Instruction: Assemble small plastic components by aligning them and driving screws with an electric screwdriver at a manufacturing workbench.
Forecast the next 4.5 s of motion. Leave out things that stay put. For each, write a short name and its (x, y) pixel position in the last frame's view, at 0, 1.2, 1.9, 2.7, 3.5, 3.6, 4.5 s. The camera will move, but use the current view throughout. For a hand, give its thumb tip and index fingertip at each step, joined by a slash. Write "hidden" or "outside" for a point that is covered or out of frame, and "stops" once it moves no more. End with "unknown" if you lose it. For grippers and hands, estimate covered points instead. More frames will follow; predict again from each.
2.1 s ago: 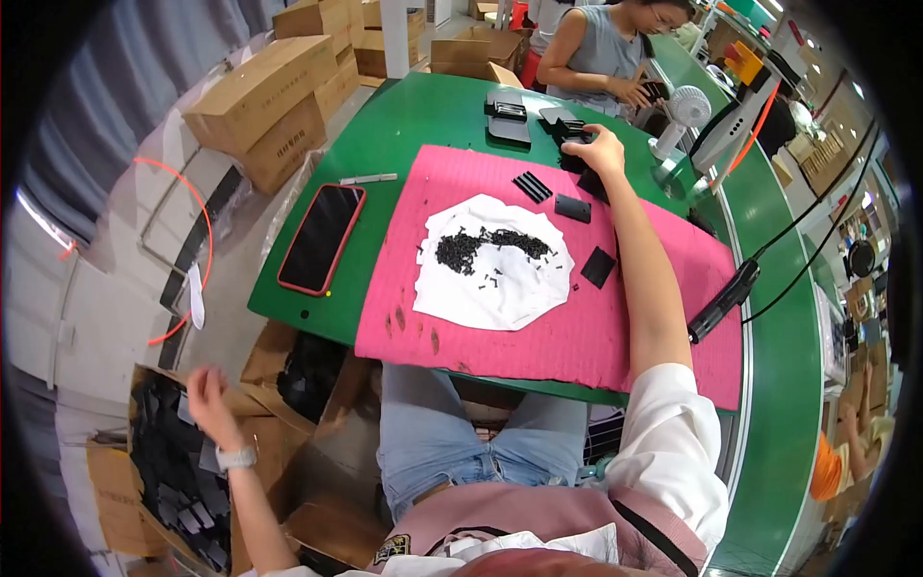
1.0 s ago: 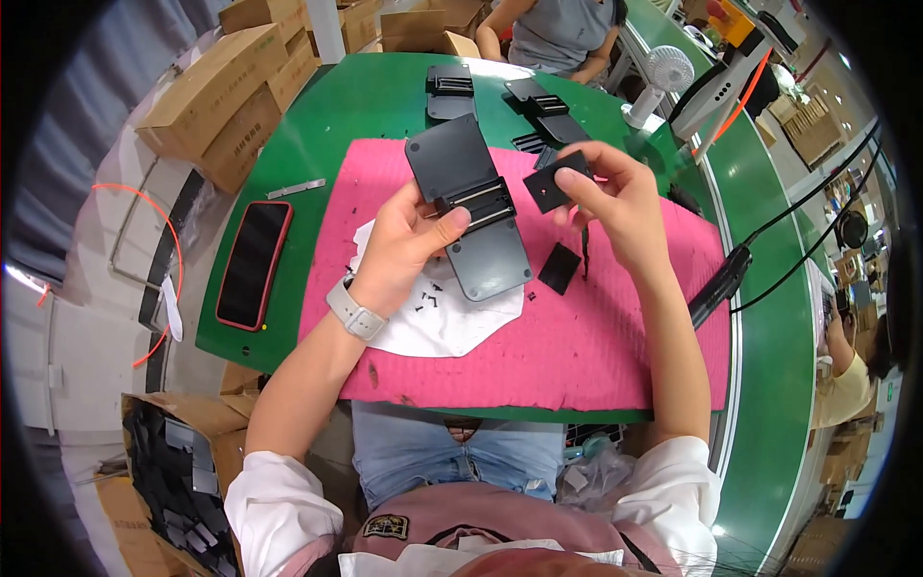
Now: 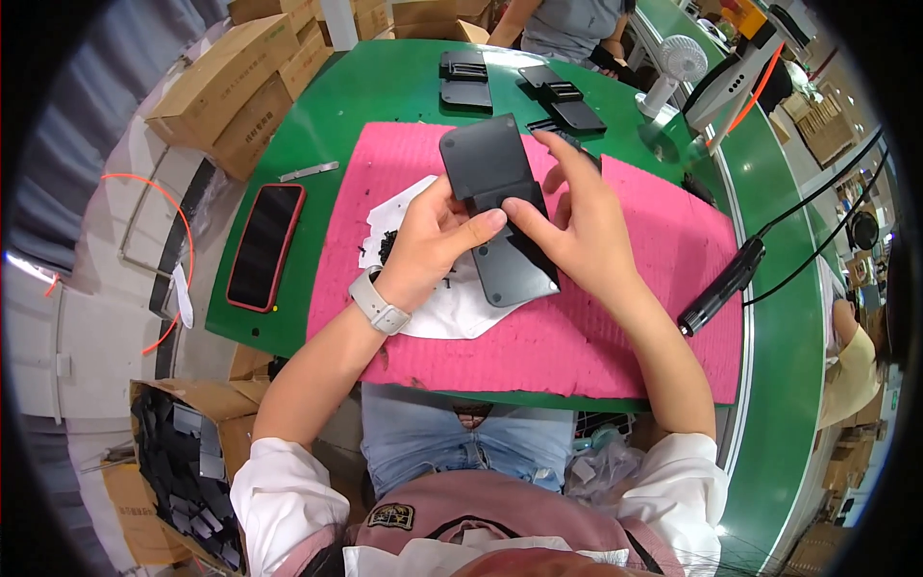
black electric screwdriver: (723, 286) (719, 287) (756, 222) (709, 263) (716, 243) (713, 241) (678, 220)
black plastic folding stand: (499, 211) (526, 294) (526, 294) (526, 294) (526, 294) (524, 292) (514, 293)
small black cover plate: (509, 206) (535, 287) (535, 287) (535, 287) (535, 287) (531, 286) (524, 286)
small black screw: hidden hidden hidden (559, 258) (578, 298) (578, 298) hidden
left hand: (500, 217)/(498, 175) (438, 213)/(426, 207) (517, 194)/(532, 206) (548, 251)/(553, 253) (511, 242)/(483, 244) (515, 252)/(488, 252) (511, 276)/(473, 267)
right hand: (523, 200)/(542, 158) (737, 261)/(760, 270) (724, 212)/(695, 194) (823, 307)/(787, 219) (778, 244)/(700, 175) (769, 241)/(692, 176) (614, 227)/(602, 200)

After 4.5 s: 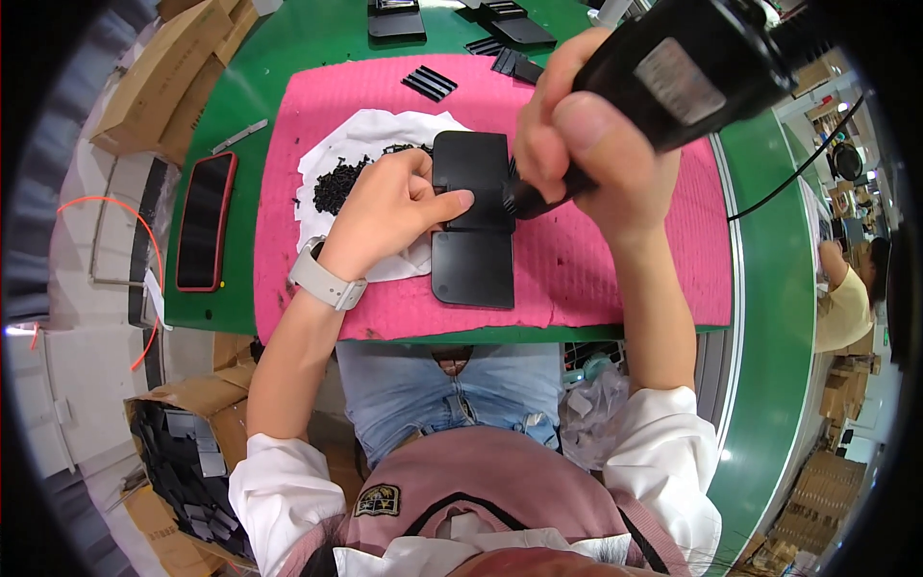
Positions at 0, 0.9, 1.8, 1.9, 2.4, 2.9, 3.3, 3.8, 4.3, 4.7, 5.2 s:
black electric screwdriver: (649, 98) (666, 160) (675, 174) (667, 162) (618, 92) (555, 60) (509, 54) (655, 125) (710, 181) stops
black plastic folding stand: (472, 219) (475, 223) (475, 223) (475, 223) (479, 209) (483, 212) (483, 214) (489, 214) (199, 347) hidden hidden
black plastic folding stand: (512, 22) (512, 22) (512, 22) (512, 22) (512, 22) (512, 22) (512, 22) (512, 22) (512, 22) (508, 16) outside
left hand: (465, 202)/(421, 198) (477, 181)/(494, 185) (475, 187)/(487, 197) (472, 185)/(486, 197) (459, 179)/(434, 163) (462, 194)/(443, 174) (461, 196)/(441, 177) (478, 191)/(456, 170) (187, 380)/(170, 337) (267, 549)/(270, 544) (214, 329)/(216, 276)
right hand: (562, 102)/(546, 84) (819, 194)/(749, 75) (827, 237)/(762, 97) (826, 229)/(756, 88) (679, 80)/(563, 22) (579, 51)/(501, 29) (527, 55)/(461, 49) (745, 113)/(634, 43) (669, 117)/(705, 91) (504, 32)/(528, 7) (491, 60)/outside

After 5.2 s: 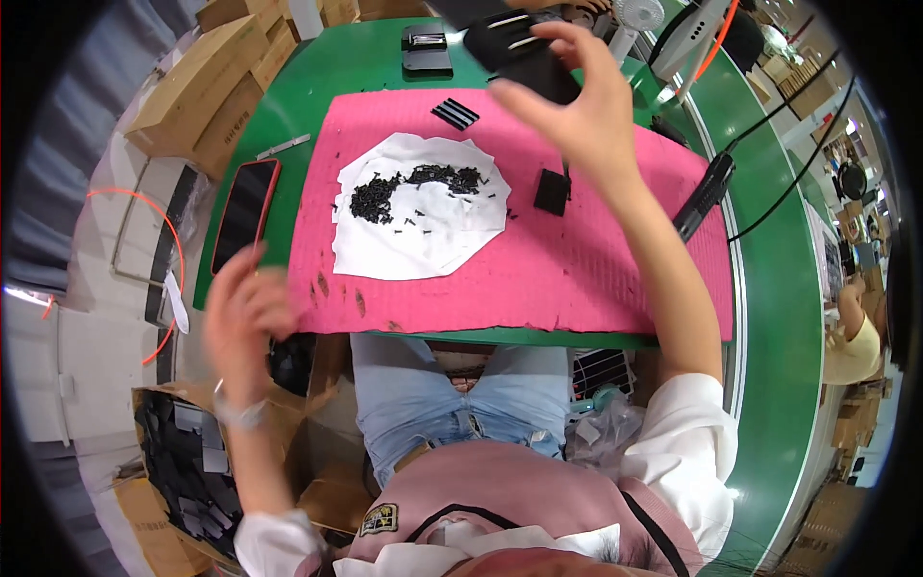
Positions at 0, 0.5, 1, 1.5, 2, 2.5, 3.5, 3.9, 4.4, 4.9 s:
black electric screwdriver: (704, 196) (704, 196) (704, 196) (704, 196) (704, 196) (704, 196) (704, 196) (689, 201) (691, 166) (688, 173)
black plastic folding stand: (505, 40) (476, 107) (494, 165) (505, 174) (503, 169) (514, 183) (612, 242) (568, 244) stops
small black cover plate: (552, 192) (552, 192) (583, 147) (517, 156) (515, 165) (525, 174) (622, 235) (575, 235) stops
left hand: (243, 310)/(249, 266) (451, 97)/(461, 84) (478, 145)/(489, 140) (487, 157)/(493, 151) (488, 151)/(497, 146) (494, 157)/(508, 162) (552, 150)/(552, 152) (513, 156)/(522, 164) (522, 175)/(534, 176) (533, 197)/(545, 195)
right hand: (499, 91)/(538, 37) (551, 191)/(557, 145) (599, 153)/(579, 128) (514, 164)/(510, 147) (526, 188)/(520, 157) (523, 204)/(526, 169) (606, 262)/(622, 248) (677, 184)/(703, 179) (692, 147)/(680, 130) (797, 184)/(742, 112)

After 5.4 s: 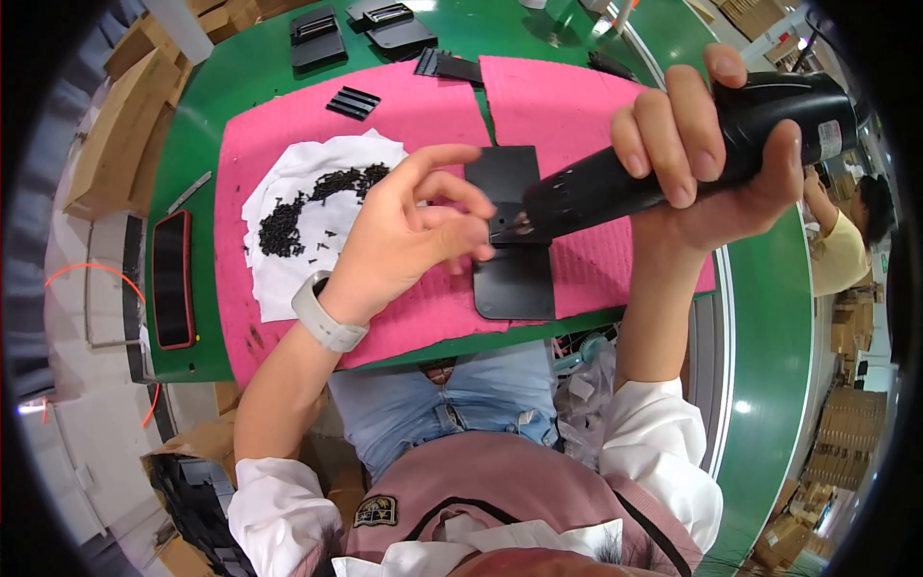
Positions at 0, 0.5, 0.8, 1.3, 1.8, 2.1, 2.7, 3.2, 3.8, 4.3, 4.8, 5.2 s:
black electric screwdriver: (685, 156) (707, 150) (704, 146) (693, 154) (687, 193) (700, 191) (665, 174) (651, 156) (672, 134) (658, 121) (651, 119) (736, 157)
small black cover plate: (513, 221) (520, 225) (523, 226) (513, 227) (523, 226) (523, 226) (523, 226) (523, 230) (523, 235) (522, 237) (524, 233) (534, 220)
small black screw: (495, 237) (563, 219) hidden hidden hidden hidden hidden hidden hidden hidden hidden hidden
small black screw: hidden hidden hidden hidden hidden hidden (483, 222) (489, 253) hidden hidden hidden hidden
left hand: (479, 206)/(470, 168) (497, 219)/(472, 200) (499, 222)/(473, 205) (486, 221)/(459, 205) (440, 215)/(437, 204) (435, 186)/(425, 183) (472, 229)/(467, 222) (492, 252)/(485, 227) (500, 230)/(480, 211) (495, 234)/(478, 218) (493, 227)/(478, 213) (531, 225)/(492, 213)
right hand: (806, 166)/(735, 73) (734, 172)/(672, 103) (687, 186)/(644, 119) (648, 169)/(628, 107) (762, 243)/(711, 135) (788, 225)/(736, 131) (810, 214)/(736, 99) (776, 139)/(686, 62) (660, 157)/(591, 89) (583, 174)/(549, 114) (557, 195)/(548, 126) (778, 118)/(737, 76)

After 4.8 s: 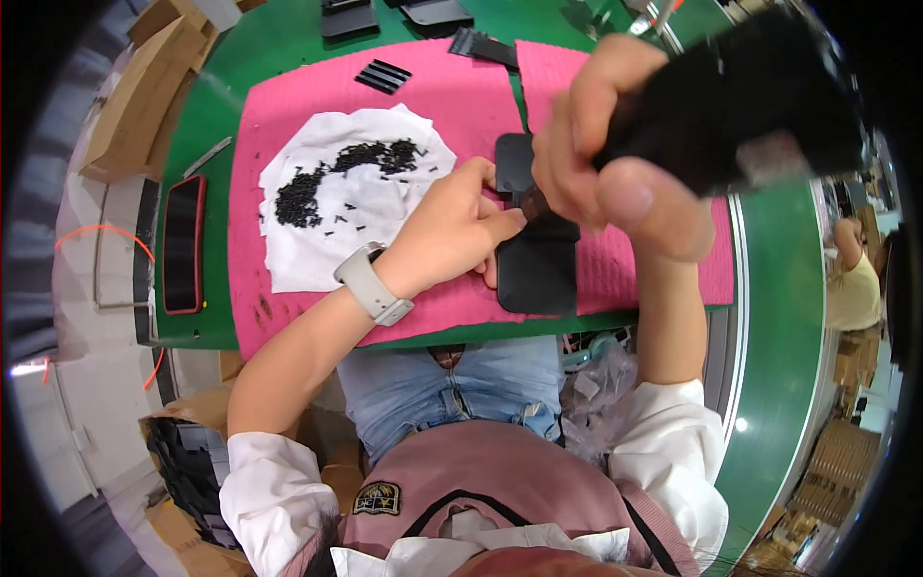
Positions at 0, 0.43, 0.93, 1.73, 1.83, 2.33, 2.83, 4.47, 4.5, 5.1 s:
black electric screwdriver: (695, 123) (768, 173) (700, 146) stops
black plastic folding stand: (535, 228) (545, 229) (269, 536) hidden hidden hidden hidden hidden hidden hidden
black plastic folding stand: (433, 10) (433, 10) (433, 10) outside outside (275, 109) (275, 121) (497, 195) (498, 200) (504, 205)
left hand: (514, 217)/(498, 202) (553, 218)/(513, 202) (235, 524)/(233, 518) (170, 379)/(170, 374) (193, 289)/(197, 280) (254, 92)/(295, 86) (258, 110)/(279, 88) (356, 159)/(352, 145) (361, 161)/(356, 147) (352, 142)/(351, 136)
right hand: (594, 192)/(586, 117) (814, 139)/(776, 90) (623, 31)/(649, 2) (405, 6)/outside outside (382, 114)/(335, 86) (388, 87)/(374, 50) (534, 201)/(535, 176) (538, 208)/(537, 182) (686, 131)/(718, 139)

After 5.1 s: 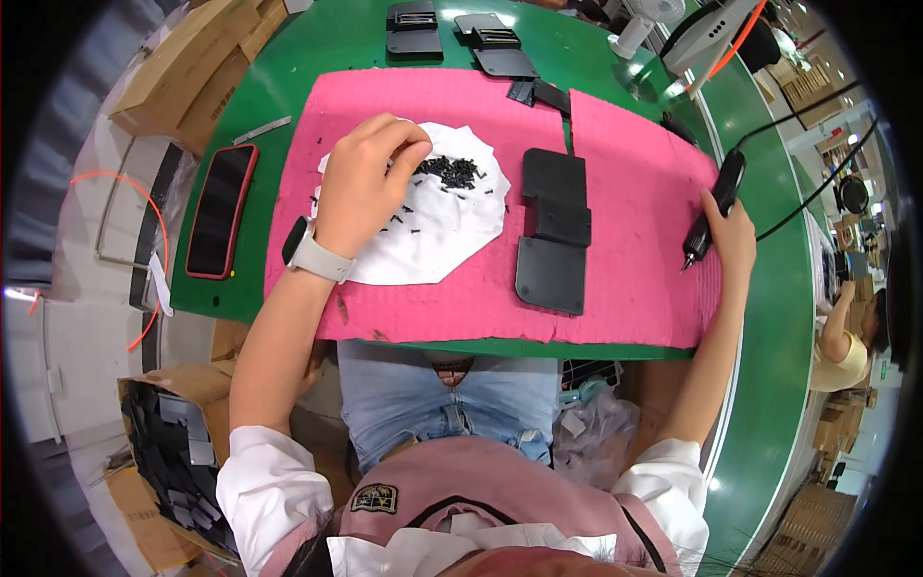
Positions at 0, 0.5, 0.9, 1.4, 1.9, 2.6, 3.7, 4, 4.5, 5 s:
black electric screwdriver: (714, 206) (755, 173) (754, 234) (747, 233) (729, 168) (680, 119) (729, 190) (715, 193) (737, 159) (722, 150)
small black screw: hidden hidden (551, 223) (542, 232) (574, 216) hidden hidden hidden hidden hidden
small black screw: hidden hidden hidden hidden hidden hidden (552, 209) (546, 226) (617, 220) hidden
left hand: (427, 149)/(426, 144) (534, 202)/(546, 209) (539, 218)/(548, 221) (541, 241)/(541, 236) (525, 213)/(514, 217) (538, 228)/(523, 235) (539, 214)/(545, 206) (538, 232)/(545, 221) (551, 256)/(557, 189) (541, 240)/(550, 200)
right hand: (707, 194)/(733, 204) (824, 204)/(767, 79) (853, 317)/(838, 169) (848, 326)/(821, 182) (764, 164)/(705, 87) (595, 115)/(609, 93) (811, 202)/(772, 135) (797, 193)/(755, 133) (755, 138)/(707, 101) (693, 145)/(665, 121)

